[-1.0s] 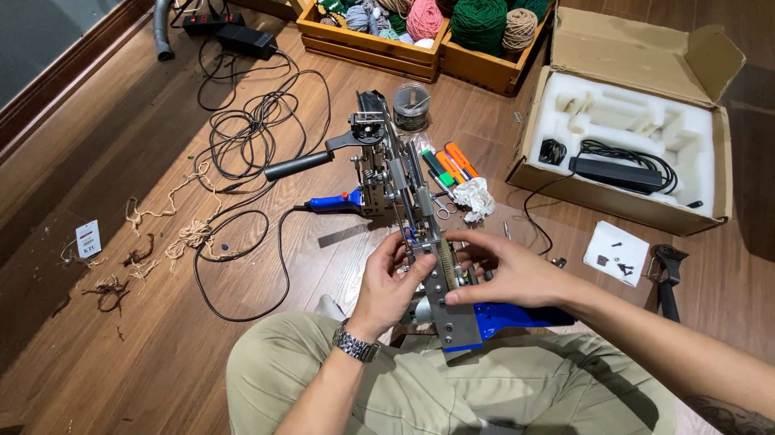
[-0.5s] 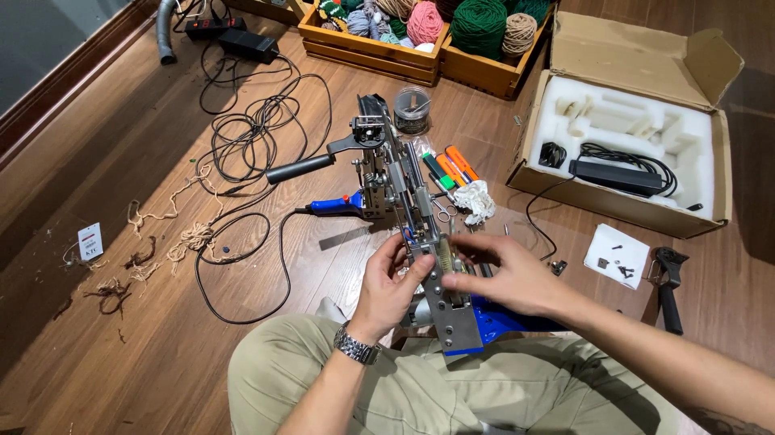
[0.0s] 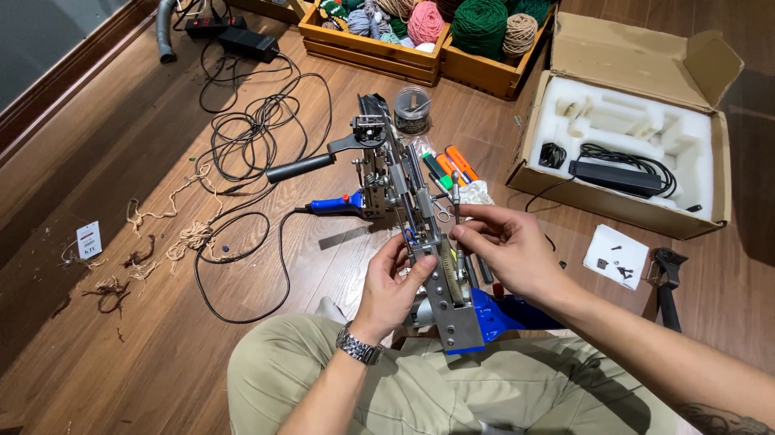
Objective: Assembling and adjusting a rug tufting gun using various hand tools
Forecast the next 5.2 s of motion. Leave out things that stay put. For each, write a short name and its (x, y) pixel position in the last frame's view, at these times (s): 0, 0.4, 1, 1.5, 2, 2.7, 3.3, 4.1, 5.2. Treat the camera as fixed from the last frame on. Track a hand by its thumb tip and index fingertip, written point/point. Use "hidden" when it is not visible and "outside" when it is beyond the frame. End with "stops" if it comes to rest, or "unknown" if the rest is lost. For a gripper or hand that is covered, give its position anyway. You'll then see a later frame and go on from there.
right hand: (457, 232)/(455, 207) (456, 231)/(455, 208) (455, 230)/(452, 212) (441, 278)/(443, 220) (440, 292)/(448, 219) (439, 275)/(449, 211) (442, 319)/(445, 197) (438, 304)/(445, 208) (440, 315)/(441, 233)

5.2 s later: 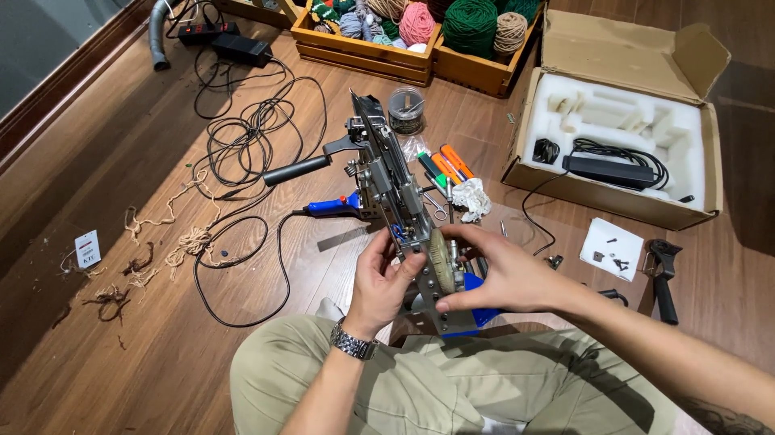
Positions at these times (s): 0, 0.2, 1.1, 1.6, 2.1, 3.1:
right hand: (440, 311)/(440, 230) (439, 308)/(441, 240) (447, 239)/(438, 217) (448, 237)/(441, 215) (448, 238)/(440, 216) (438, 240)/(436, 224)

